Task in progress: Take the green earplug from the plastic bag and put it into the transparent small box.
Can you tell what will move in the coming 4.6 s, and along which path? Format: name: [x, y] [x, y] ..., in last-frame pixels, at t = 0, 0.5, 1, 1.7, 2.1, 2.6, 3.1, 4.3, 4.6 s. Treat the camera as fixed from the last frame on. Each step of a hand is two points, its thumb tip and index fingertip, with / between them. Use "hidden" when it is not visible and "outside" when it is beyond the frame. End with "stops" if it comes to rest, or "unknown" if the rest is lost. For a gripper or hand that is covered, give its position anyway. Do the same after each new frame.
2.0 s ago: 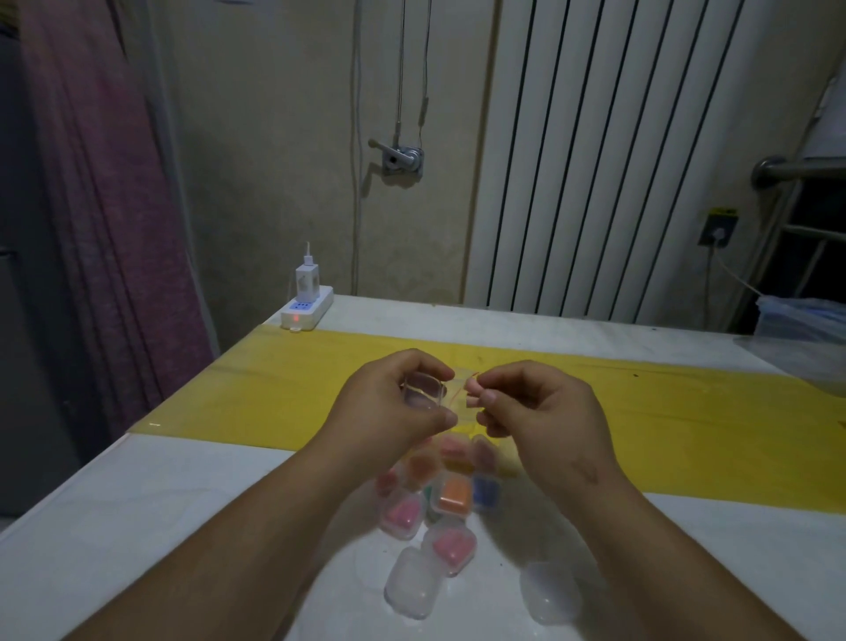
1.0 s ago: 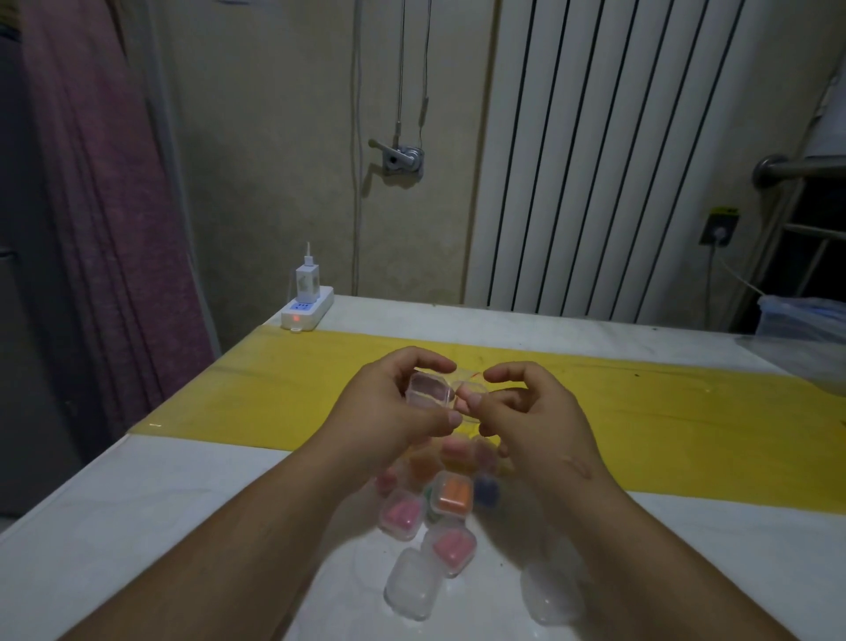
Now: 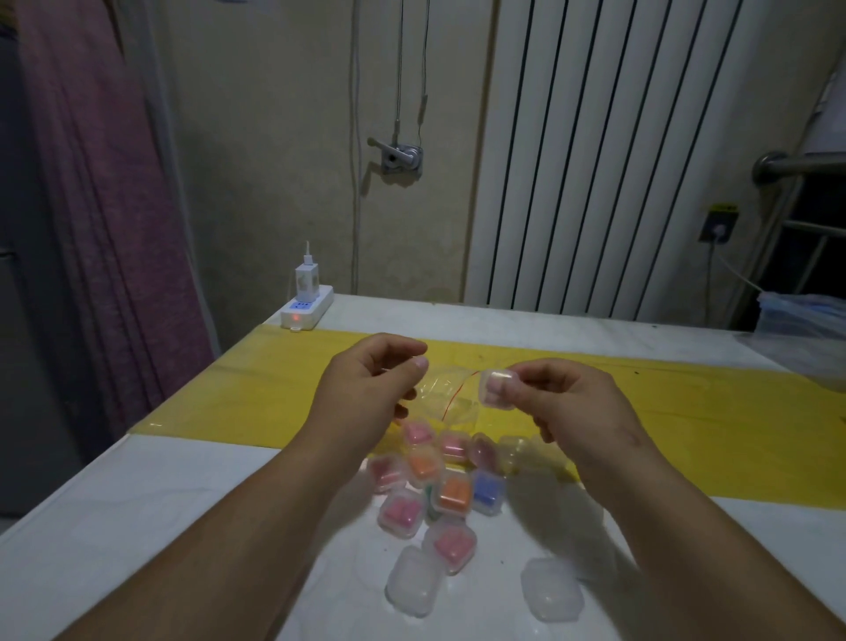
small transparent box: [498, 389] [464, 448] [454, 452] stops
pair of pink earplugs: [497, 390] [464, 450] [453, 451] stops
clear plastic bag of earplugs: [443, 395] [443, 395] [410, 390] [385, 382] [375, 377] [370, 378] [403, 381] [469, 386] [469, 386]
green earplug: hidden hidden hidden hidden hidden hidden [463, 378] [455, 382] [443, 391]
green earplug: hidden hidden hidden hidden hidden hidden [464, 373] [499, 391] [483, 387]
left hand: [421, 363]/[426, 350] [358, 348]/[393, 345] [355, 398]/[384, 361] [361, 393]/[372, 380] [361, 391]/[372, 389] [355, 392]/[368, 392] [358, 397]/[366, 395] [448, 395]/[446, 394] [432, 403]/[469, 375]
right hand: [496, 381]/[496, 380] [464, 421]/[476, 427] [469, 397]/[446, 393] [393, 382]/[400, 400] [385, 399]/[389, 402] [376, 396]/[382, 397] [466, 381]/[461, 383] [497, 391]/[495, 384] [479, 396]/[487, 388]

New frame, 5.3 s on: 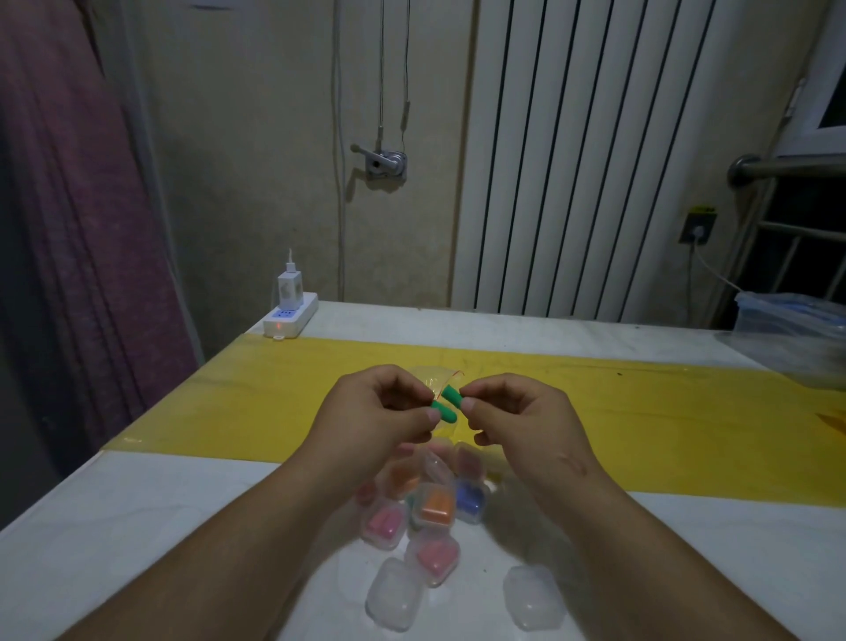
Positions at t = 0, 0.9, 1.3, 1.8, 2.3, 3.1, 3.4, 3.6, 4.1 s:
green earplug: [444, 412] [458, 407] [463, 405] [468, 425] [452, 434] [474, 395] [444, 408] stops
green earplug: [452, 395] [467, 398] [471, 396] [470, 415] [455, 426] [477, 384] [447, 390] [444, 392] [446, 398]
small transparent box: [395, 593] [396, 589] [420, 535] [433, 417] [432, 407] [418, 398] [423, 403] stops
left hand: [435, 415]/[429, 401] [417, 609]/[437, 556] [426, 557]/[438, 518] [422, 448]/[432, 407] [447, 420]/[446, 386] [418, 419]/[430, 378] [436, 428]/[442, 381] stops
right hand: [461, 402]/[457, 396] [470, 412]/[475, 402] [475, 412]/[481, 402] [482, 414]/[462, 411] [443, 400]/[435, 425] [484, 390]/[474, 380] [454, 394]/[453, 385] [452, 397]/[446, 393] [455, 393]/[464, 377]

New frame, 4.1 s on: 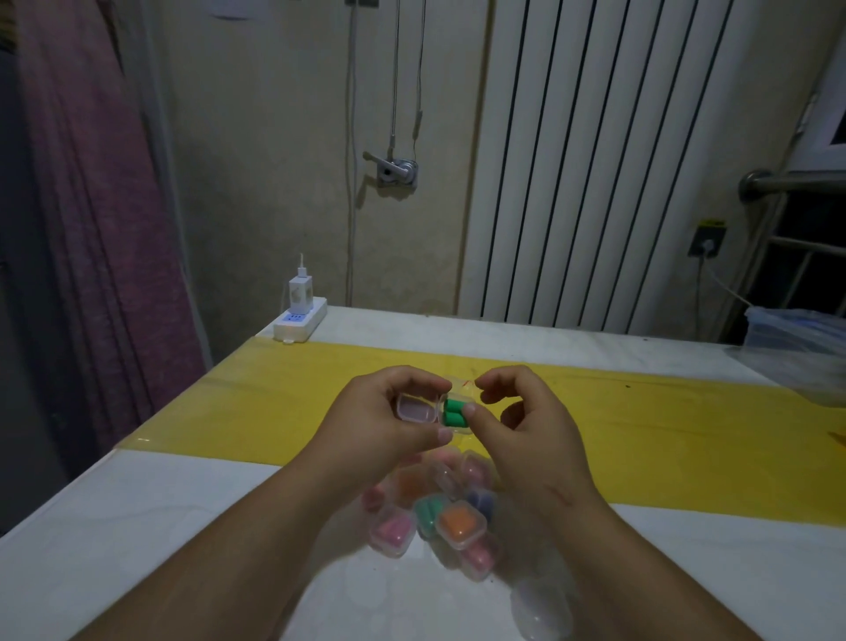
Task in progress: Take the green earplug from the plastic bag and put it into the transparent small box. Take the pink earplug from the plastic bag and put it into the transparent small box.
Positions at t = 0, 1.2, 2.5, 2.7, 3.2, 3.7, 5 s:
clear plastic bag of earplugs: [448, 389] [448, 389] [448, 389] [401, 402] [369, 396] [364, 391] [420, 412]
green earplug: [455, 419] [455, 412] [470, 491] stops
green earplug: [455, 406] [455, 400] [473, 483] stops
small transparent box: [436, 411] [453, 405] [472, 487] stops
left hand: [449, 436]/[452, 389] [442, 415]/[443, 376] [355, 400]/[381, 373] [369, 409]/[392, 380] [364, 403]/[376, 384] [359, 399]/[376, 384] [434, 400]/[445, 386]
right hand: [465, 401]/[474, 385] [469, 386]/[454, 395] [480, 417]/[463, 420] [455, 407]/[440, 412] [387, 426]/[392, 425] [386, 402]/[385, 411] [443, 403]/[461, 399]

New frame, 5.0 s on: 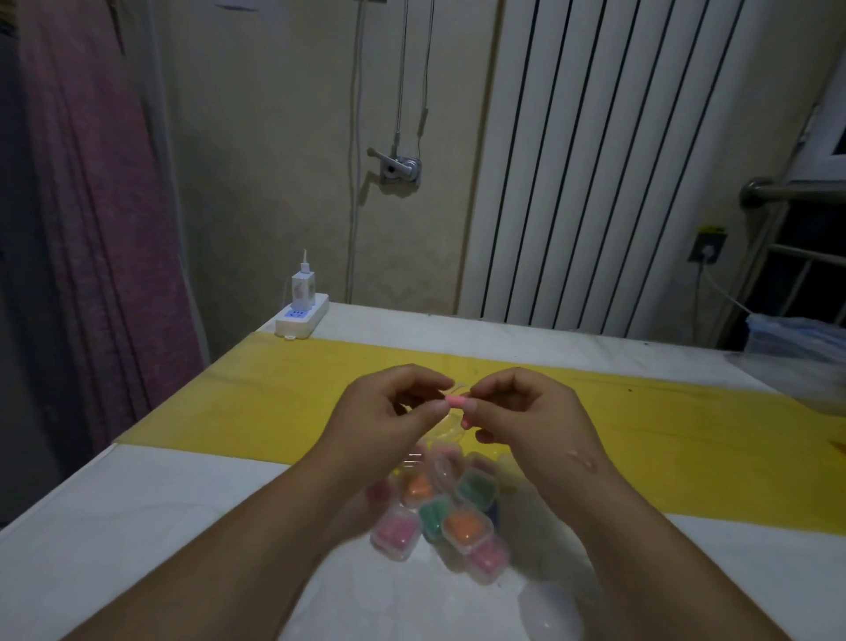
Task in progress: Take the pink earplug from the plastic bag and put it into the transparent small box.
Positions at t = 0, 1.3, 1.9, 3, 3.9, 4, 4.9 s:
pink earplug: [456, 402] hidden [468, 414] [492, 407] [478, 415] [482, 417] [471, 430]
pink earplug: [465, 423] [488, 441] [467, 399] [493, 395] [477, 406] [480, 408] [469, 419]
small transparent box: [550, 612] [550, 612] [550, 612] [550, 612] [459, 420] [451, 409] [445, 394]
left hand: [442, 401]/[454, 388] [447, 422]/[456, 420] [462, 407]/[462, 385] [562, 521]/[531, 502] [457, 438]/[470, 417] [450, 428]/[458, 397] [442, 408]/[447, 382]
right hand: [453, 405]/[470, 401] [486, 440]/[485, 432] [467, 401]/[469, 394] [488, 403]/[497, 398] [485, 409]/[475, 403] [494, 410]/[476, 407] [479, 411]/[462, 421]

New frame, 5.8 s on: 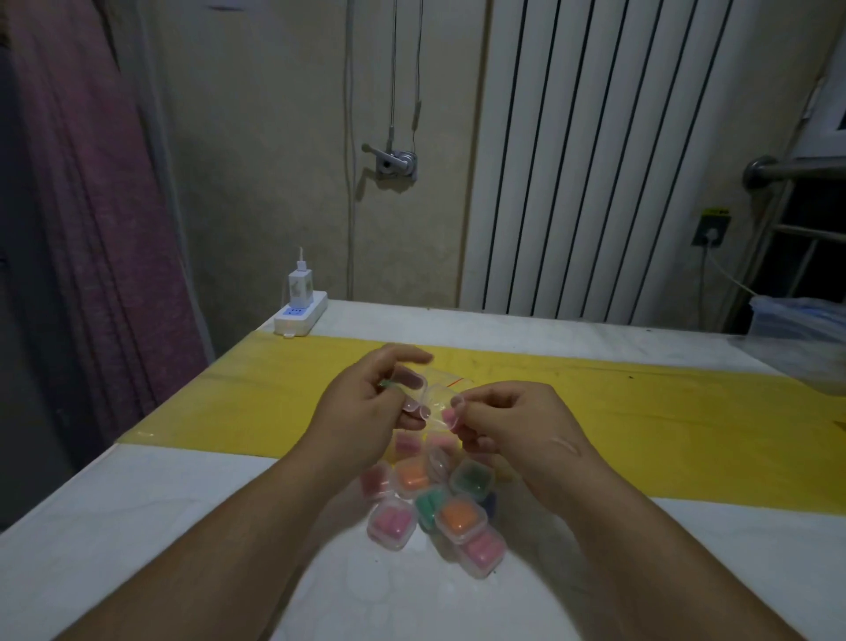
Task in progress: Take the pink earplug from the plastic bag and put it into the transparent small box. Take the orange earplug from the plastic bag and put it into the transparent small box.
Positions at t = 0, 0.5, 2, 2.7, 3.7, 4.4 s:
clear plastic bag of earplugs: [430, 391] [430, 391] [430, 391] [430, 391] [430, 391] [351, 390]
pink earplug: [449, 420] [465, 393] [450, 404] [492, 389] [448, 455] [448, 455]
pink earplug: [451, 412] [463, 379] [452, 390] [490, 377] [449, 447] [449, 447]
small transparent box: [431, 407] [425, 403] [446, 394] [493, 381] [448, 451] [448, 451]
left hand: [396, 393]/[431, 363] [436, 424]/[440, 386] [429, 398]/[441, 373] [398, 368]/[403, 352] [336, 405]/[350, 380] [340, 401]/[344, 384]
right hand: [452, 412]/[447, 417] [478, 384]/[470, 377] [455, 382]/[464, 374] [485, 373]/[492, 370] [449, 403]/[428, 397] [398, 408]/[396, 409]

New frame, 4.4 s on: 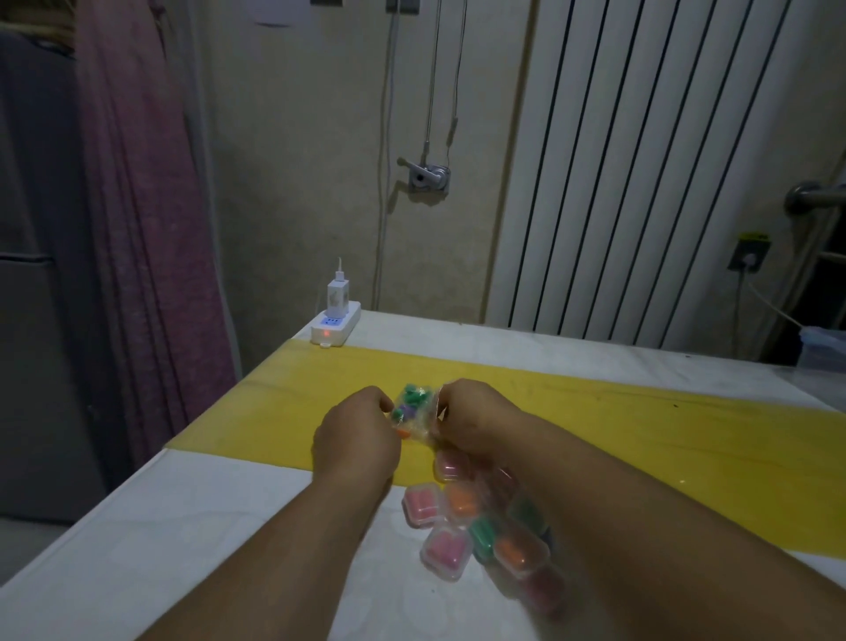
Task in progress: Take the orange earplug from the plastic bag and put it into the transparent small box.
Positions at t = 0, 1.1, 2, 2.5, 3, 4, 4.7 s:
clear plastic bag of earplugs: [418, 411] [411, 409] [416, 407] [422, 403] [456, 420] stops
pair of orange earplugs: hidden hidden hidden hidden [519, 411] [550, 429] [565, 429]
small transparent box: hidden hidden hidden hidden [665, 589] [665, 589] [660, 615]
left hand: [382, 416]/[386, 399] [374, 409]/[381, 392] [396, 407]/[390, 415] [384, 409]/[389, 414] [398, 406]/[387, 385] [548, 454]/[559, 442] [658, 636]/[651, 588]
right hand: [440, 426]/[438, 427] [420, 415]/[417, 422] [430, 418]/[412, 429] [438, 415]/[423, 414] [524, 411]/[521, 405] [552, 424]/[558, 424] [567, 424]/[575, 425]

